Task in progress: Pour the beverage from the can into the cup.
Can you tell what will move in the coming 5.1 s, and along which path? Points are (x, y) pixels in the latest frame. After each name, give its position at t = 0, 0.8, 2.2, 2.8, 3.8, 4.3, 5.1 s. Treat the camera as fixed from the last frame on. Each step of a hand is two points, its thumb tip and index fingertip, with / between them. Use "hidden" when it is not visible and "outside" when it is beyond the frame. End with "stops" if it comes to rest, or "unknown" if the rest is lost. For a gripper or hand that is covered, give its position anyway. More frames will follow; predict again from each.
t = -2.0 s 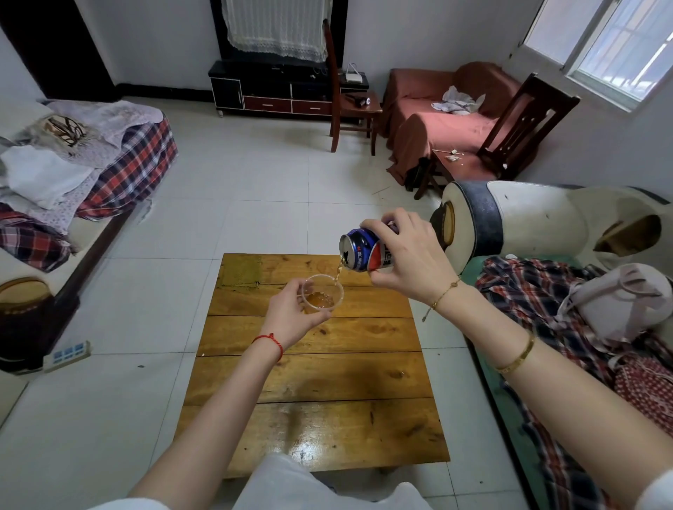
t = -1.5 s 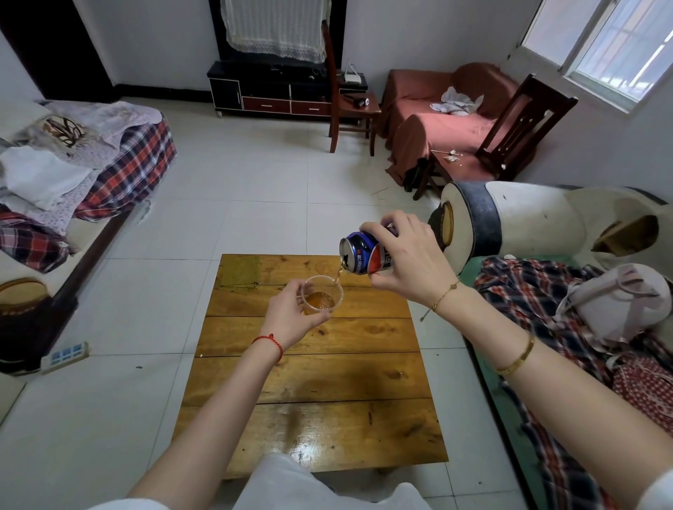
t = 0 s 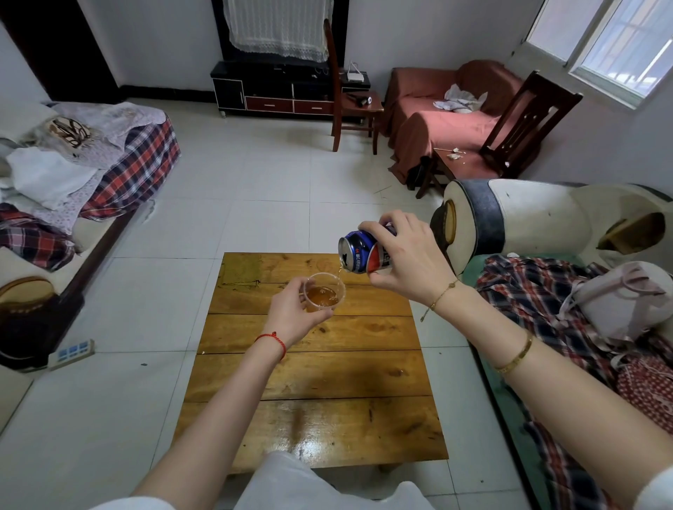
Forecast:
blue Pepsi can: (367, 251) (370, 253) (369, 256) (362, 260) (365, 356) (363, 357) (366, 351)
clear plastic cup: (322, 293) (327, 295) (332, 296) (319, 291) (294, 360) (298, 364) (299, 365)
left hand: (334, 311)/(314, 280) (338, 313)/(318, 281) (343, 312)/(324, 284) (332, 307)/(313, 279) (306, 368)/(290, 348) (310, 372)/(294, 355) (330, 373)/(334, 380)
right hand: (371, 271)/(367, 228) (374, 273)/(370, 229) (374, 275)/(368, 234) (351, 278)/(363, 245) (354, 366)/(369, 350) (354, 367)/(367, 351) (357, 361)/(370, 344)

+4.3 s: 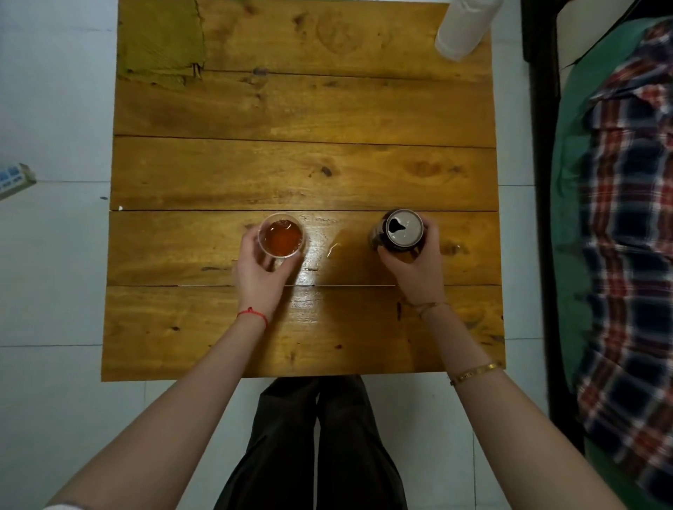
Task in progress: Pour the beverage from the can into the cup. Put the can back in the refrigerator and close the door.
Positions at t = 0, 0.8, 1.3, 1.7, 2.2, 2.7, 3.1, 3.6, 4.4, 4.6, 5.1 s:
blue Pepsi can: (399, 232) (411, 236) (393, 270) (380, 257) (278, 505) hidden hidden hidden hidden hidden hidden
left hand: (301, 257)/(270, 225) (334, 271)/(343, 280) (350, 283)/(351, 285) (308, 290)/(322, 285) outside/(252, 499) unknown
right hand: (380, 250)/(407, 221) (391, 257)/(422, 219) (385, 315)/(427, 224) (456, 318)/(460, 200) outside/(342, 400) unknown

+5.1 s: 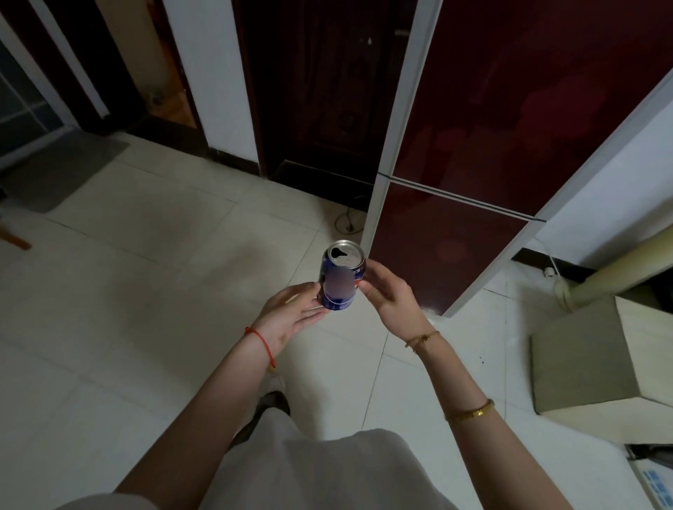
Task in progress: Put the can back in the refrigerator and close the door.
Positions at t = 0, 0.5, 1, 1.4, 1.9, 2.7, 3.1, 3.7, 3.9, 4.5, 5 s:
blue Pepsi can: (341, 276) (313, 172) (338, 115) (349, 82) (347, 62) (344, 60) (370, 64) (420, 95) (441, 108) (549, 172) outside
dark red upper refrigerator door: (520, 100) (520, 100) (520, 100) (520, 100) (551, 57) (584, 62) (580, 94) (639, 143) (669, 168) outside outside
left hand: (320, 285)/(319, 290) (300, 189)/(304, 179) (339, 145)/(332, 129) (352, 110)/(342, 94) (349, 90)/(342, 76) (343, 91)/(343, 74) (364, 96)/(372, 80) (405, 132)/(425, 110) (424, 146)/(446, 123) (520, 217)/(535, 182) (634, 236)/(643, 201)
right hand: (360, 284)/(356, 264) (328, 185)/(329, 174) (350, 130)/(351, 121) (369, 96)/(370, 86) (399, 51)/(400, 45) (399, 58)/(402, 44) (415, 70)/(414, 45) (479, 130)/(502, 80) (522, 158)/(568, 119) outside outside

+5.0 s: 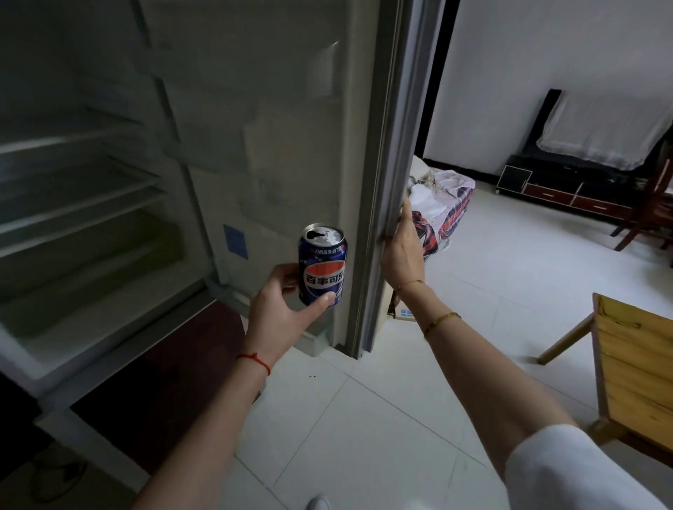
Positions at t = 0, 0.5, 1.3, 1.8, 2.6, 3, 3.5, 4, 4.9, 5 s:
blue Pepsi can: (322, 266) (357, 187) (362, 135) (359, 137) (358, 145) (361, 153) (361, 153) (361, 153) hidden hidden
dark red upper refrigerator door: (294, 163) (298, 149) (305, 135) (316, 128) (319, 126) (331, 131) (342, 139) (351, 154) (252, 214) (222, 212)
left hand: (331, 298)/(306, 272) (362, 218)/(341, 197) (363, 159)/(343, 149) (363, 152)/(338, 157) (363, 155)/(328, 159) (366, 186)/(355, 174) (377, 222)/(354, 196) (357, 265)/(322, 236) (234, 347)/(188, 329) (210, 354)/(159, 338)
right hand: (390, 239)/(406, 195) (405, 208)/(417, 176) (402, 183)/(406, 156) (395, 173)/(396, 152) (395, 170)/(395, 157) (402, 176)/(400, 164) (407, 194)/(406, 175) (401, 225)/(405, 198) (243, 318)/(237, 262) (217, 319)/(209, 266)

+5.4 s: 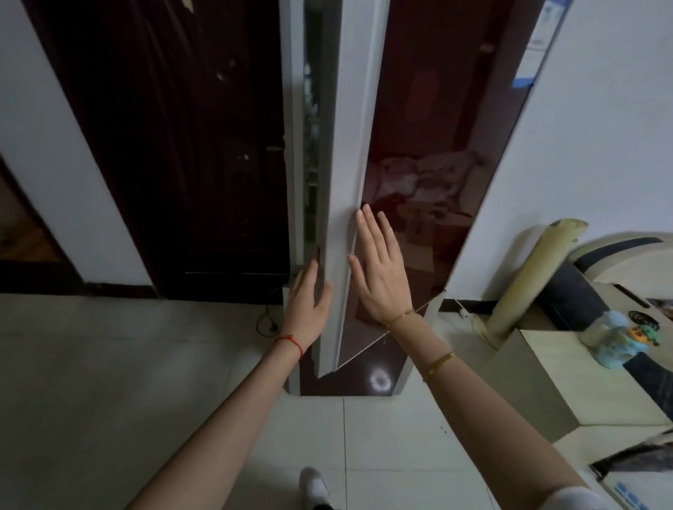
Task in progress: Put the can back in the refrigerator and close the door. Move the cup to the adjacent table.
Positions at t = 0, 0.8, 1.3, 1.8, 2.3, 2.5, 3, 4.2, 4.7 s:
dark red upper refrigerator door: (426, 168) (365, 100) (353, 98) (337, 99) (334, 131) (334, 131) (334, 131) hidden hidden
left hand: (332, 280)/(317, 256) (281, 211)/(276, 194) (281, 198)/(276, 180) (278, 196)/(279, 180) (275, 222)/(274, 202) (284, 237)/(286, 219) (343, 275)/(358, 253) outside unknown
right hand: (353, 253)/(365, 214) (304, 185)/(306, 156) (301, 170)/(303, 145) (300, 171)/(303, 143) (307, 197)/(315, 173) (321, 224)/(333, 201) (393, 297)/(419, 279) unknown

